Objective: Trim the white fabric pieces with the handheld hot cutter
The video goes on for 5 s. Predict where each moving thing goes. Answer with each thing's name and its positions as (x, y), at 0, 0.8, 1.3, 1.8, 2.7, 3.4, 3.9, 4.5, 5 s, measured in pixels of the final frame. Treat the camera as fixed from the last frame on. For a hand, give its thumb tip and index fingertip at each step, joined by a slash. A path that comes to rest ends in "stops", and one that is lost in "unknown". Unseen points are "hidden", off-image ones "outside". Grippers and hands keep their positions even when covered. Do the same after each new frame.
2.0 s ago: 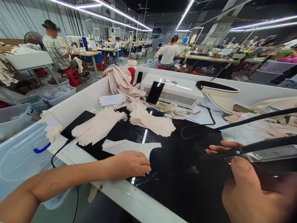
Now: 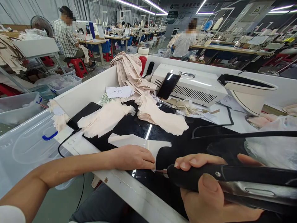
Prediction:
black handheld hot cutter: (241, 187) (241, 186) (242, 182) (240, 181) (238, 179) (290, 177) (275, 171) (271, 168) (274, 170)
white fabric piece: (142, 146) (141, 145) (141, 145) (141, 145) (140, 145) (134, 150) (127, 148) stops
left hand: (149, 165)/(152, 172) (146, 163)/(151, 168) (145, 161)/(151, 168) (144, 161)/(151, 169) (146, 161)/(153, 165) (145, 168)/(153, 174) (160, 167)/(159, 164) (158, 166)/(160, 165) (161, 166)/(161, 165)
right hand: (198, 160)/(238, 155) (198, 158)/(238, 155) (197, 154)/(239, 152) (197, 153)/(234, 150) (191, 152)/(227, 150) (221, 147)/(265, 166) (211, 147)/(244, 158) (210, 146)/(236, 157) (209, 146)/(243, 161)

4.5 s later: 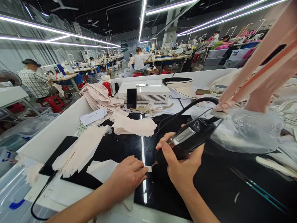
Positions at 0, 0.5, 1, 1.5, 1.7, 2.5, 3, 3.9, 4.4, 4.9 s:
black handheld hot cutter: (188, 138) (188, 138) (185, 138) (188, 143) (189, 146) (184, 141) (189, 143) (186, 149) (193, 150) (196, 160)
left hand: (146, 173)/(147, 171) (147, 172)/(147, 171) (147, 172)/(147, 172) (144, 174)/(145, 174) (139, 174)/(142, 176) (141, 174)/(141, 179) (140, 174)/(141, 180) (141, 174)/(141, 179) (140, 175)/(142, 178) (130, 183)/(141, 178)
right hand: (158, 138)/(174, 139) (157, 138)/(175, 139) (158, 138)/(173, 138) (158, 142)/(173, 142) (158, 144)/(180, 142) (153, 139)/(175, 129) (157, 138)/(180, 129) (153, 146)/(174, 134) (159, 145)/(182, 134) (157, 152)/(185, 141)

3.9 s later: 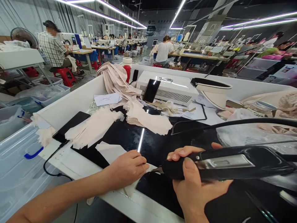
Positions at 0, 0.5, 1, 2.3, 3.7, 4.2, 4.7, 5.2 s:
black handheld hot cutter: (225, 165) (234, 168) (236, 179) (228, 191) (202, 169) (198, 168) (196, 157) (193, 151)
white fabric piece: (119, 154) (119, 154) (122, 156) (128, 159) (130, 156) stops
left hand: (144, 166)/(142, 170) (143, 167)/(144, 170) (133, 170)/(145, 170) (148, 201)/(148, 174) (143, 199)/(143, 175) (141, 200)/(143, 176) (142, 199)/(142, 176) (143, 202)/(143, 177)
right hand: (179, 148)/(209, 143) (186, 149)/(219, 146) (182, 155)/(222, 154) (186, 165)/(223, 162) (164, 148)/(199, 147) (165, 149)/(195, 149) (161, 142)/(191, 140) (159, 138)/(187, 136)

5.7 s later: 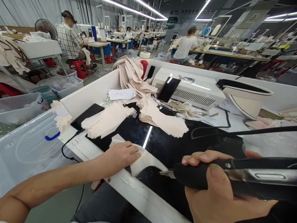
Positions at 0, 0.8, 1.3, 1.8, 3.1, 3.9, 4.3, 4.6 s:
black handheld hot cutter: (244, 178) (281, 214) (279, 216) (278, 215) (252, 182) (253, 196) (255, 197) (251, 188)
white fabric piece: (140, 160) (144, 160) (142, 158) (142, 157) (139, 159) (138, 166) (139, 165) (139, 164)
left hand: (132, 154)/(138, 156) (156, 181)/(154, 188) (157, 178)/(156, 183) (154, 178)/(158, 183) (153, 186)/(160, 178) (160, 199)/(158, 183) (153, 193)/(156, 179) (151, 194)/(155, 179)
right hand: (197, 155)/(241, 151) (221, 175)/(272, 181) (219, 180)/(260, 185) (219, 177)/(269, 183) (204, 154)/(246, 158) (203, 165)/(247, 169) (205, 165)/(246, 169) (206, 158)/(248, 162)

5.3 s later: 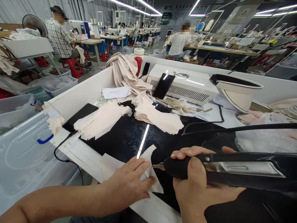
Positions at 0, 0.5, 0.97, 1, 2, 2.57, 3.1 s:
black handheld hot cutter: (234, 171) (243, 189) (239, 191) (237, 190) (230, 181) (222, 169) (209, 158)
white fabric piece: (135, 165) (140, 190) (139, 187) stops
left hand: (151, 195)/(153, 177) (141, 167)/(153, 168) (136, 160)/(148, 164) (136, 160)/(148, 164) (134, 165)/(147, 172) (138, 167)/(148, 173) (139, 169)/(148, 172)
right hand: (186, 146)/(221, 148) (195, 161)/(233, 162) (194, 165)/(232, 166) (193, 165)/(232, 166) (191, 160)/(234, 163) (183, 151)/(222, 154) (178, 145)/(213, 146)

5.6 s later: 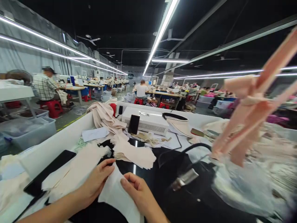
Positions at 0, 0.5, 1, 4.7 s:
white fabric piece: (117, 195) (131, 152) (130, 151) (133, 152)
left hand: (117, 166)/(116, 161) (124, 134)/(123, 133) (120, 137)/(119, 133) (139, 194)/(135, 186)
right hand: (119, 177)/(117, 187) (140, 148)/(140, 151) (139, 151)/(140, 148) unknown

